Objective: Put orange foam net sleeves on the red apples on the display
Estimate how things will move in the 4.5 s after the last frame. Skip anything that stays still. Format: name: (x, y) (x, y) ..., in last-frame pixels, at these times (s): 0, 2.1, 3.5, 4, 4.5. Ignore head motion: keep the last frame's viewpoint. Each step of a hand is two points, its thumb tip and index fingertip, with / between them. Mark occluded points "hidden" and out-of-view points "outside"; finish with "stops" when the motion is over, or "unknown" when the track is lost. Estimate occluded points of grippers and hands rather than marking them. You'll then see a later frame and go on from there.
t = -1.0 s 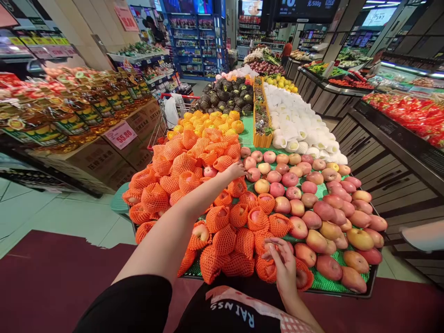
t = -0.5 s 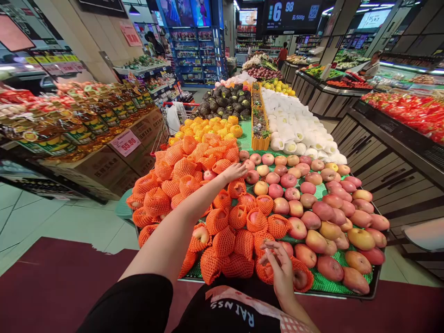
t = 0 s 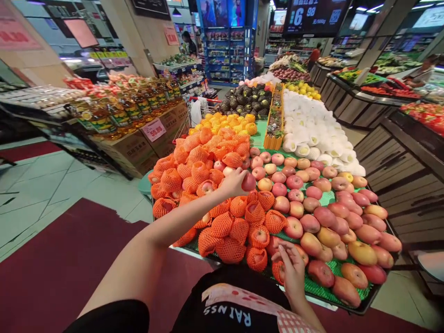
red apple: (248, 182) (244, 217) stops
orange foam net sleeve: hidden (218, 154) (245, 258) (247, 245) (239, 258)
left hand: (248, 193)/(248, 175) (215, 143)/(218, 148) (242, 259)/(241, 254) (240, 240)/(246, 237) (219, 253)/(220, 255)
right hand: (279, 246)/(278, 245) (284, 279)/(285, 279) (258, 239)/(259, 245) (265, 247)/(268, 244) (253, 244)/(256, 245)

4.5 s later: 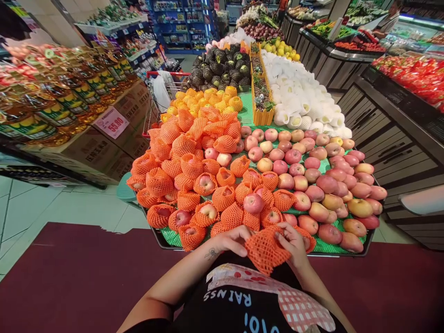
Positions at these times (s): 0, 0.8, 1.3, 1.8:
orange foam net sleeve: (267, 249) (257, 229) (259, 230) (258, 218)
left hand: (250, 254)/(246, 251) (248, 220)/(239, 220) (245, 233)/(239, 226) (248, 209)/(246, 214)
right hand: (275, 231)/(276, 229) (266, 240)/(266, 224) (270, 233)/(269, 215) (268, 204)/(267, 203)

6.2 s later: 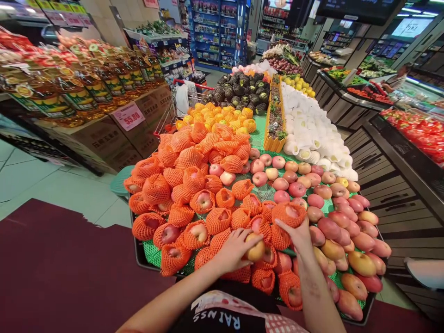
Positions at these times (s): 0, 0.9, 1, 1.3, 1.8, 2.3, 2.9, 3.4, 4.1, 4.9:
yellow-red apple: (255, 247) (256, 249) (256, 249) (256, 249) (256, 249) (256, 249) (256, 249) (256, 249) (259, 247) (267, 262)
orange foam net sleeve: hidden hidden hidden (223, 149) (241, 193) (258, 291) (256, 298) (263, 305) (258, 248) (267, 263)
left hand: (251, 265)/(264, 239) (256, 246)/(264, 224) (250, 219)/(258, 203) (225, 146)/(232, 149) (233, 197)/(233, 194) (263, 291)/(260, 268) (252, 295)/(245, 277) (251, 319)/(257, 297) (247, 234)/(242, 239) (256, 250)/(256, 247)

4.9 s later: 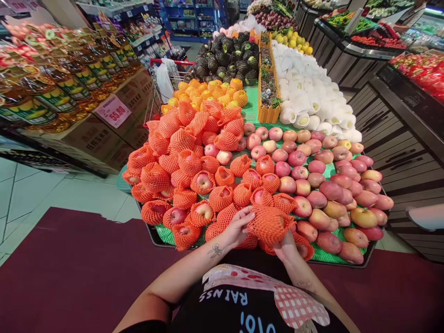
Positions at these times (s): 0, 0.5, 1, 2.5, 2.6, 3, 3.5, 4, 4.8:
yellow-red apple: (269, 225) (277, 225) (267, 224) hidden (290, 203) (254, 144) (251, 151) (251, 153) (260, 159)
orange foam net sleeve: (269, 225) (275, 226) (268, 226) hidden (290, 203) (254, 144) (251, 151) (251, 153) (260, 160)
apple in orange net: (226, 142) (226, 142) (226, 142) (226, 142) (226, 142) (226, 142) (226, 142) (228, 139) (243, 149)
left hand: (257, 215)/(258, 214) (259, 226)/(259, 214) (270, 250)/(260, 206) (253, 169)/(251, 169) (252, 169)/(251, 169) (250, 171)/(251, 167) (250, 166)/(252, 165) (234, 146)/(220, 135) (246, 158)/(239, 144)

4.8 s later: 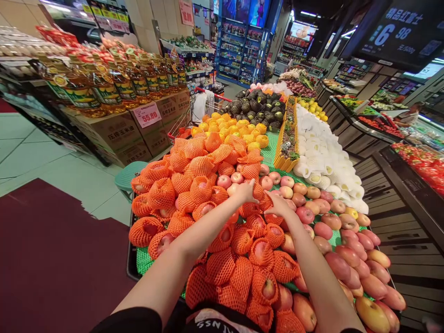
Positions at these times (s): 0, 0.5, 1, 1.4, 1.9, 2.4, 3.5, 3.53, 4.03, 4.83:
yellow-red apple: (268, 205) (275, 214) stops
orange foam net sleeve: (268, 206) (275, 215) stops
pink-red apple: (234, 189) (234, 189) (234, 189) (236, 188) (239, 192) (251, 264) (251, 270) stops
orange foam net sleeve: hidden hidden (260, 316) (260, 316) (260, 316) (260, 317) (257, 314) (256, 315) outside (246, 293)
left hand: (256, 201)/(252, 184) (250, 167)/(249, 157) (238, 175)/(239, 172) (238, 196)/(245, 188) (240, 209)/(245, 186) (252, 287)/(252, 245) (259, 329)/(254, 310) (259, 330)/(253, 310) outside/(247, 327) (249, 283)/(241, 286)
right hand: (265, 211)/(263, 193) (270, 250)/(270, 233) (294, 289)/(296, 277) (284, 284)/(282, 273) (288, 308)/(286, 295) (263, 309)/(259, 294) outside/(258, 317) outside/(258, 315) outside/(254, 315) (263, 293)/(260, 294)

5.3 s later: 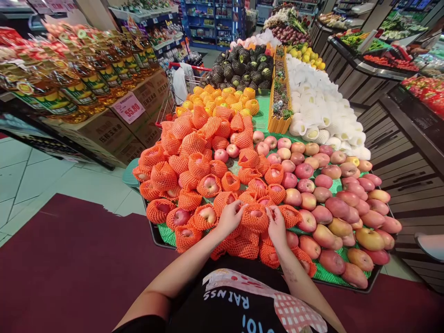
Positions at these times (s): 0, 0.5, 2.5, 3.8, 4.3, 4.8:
pink-red apple: (255, 216) (263, 220) (262, 226) (266, 207) stops
orange foam net sleeve: (255, 219) (263, 223) (264, 231) (266, 209) stops
red apple: (221, 155) (221, 155) (221, 155) hidden (220, 153) (221, 145)
left hand: (247, 205)/(244, 213) (258, 208)/(251, 211) (268, 251)/(263, 208) unknown

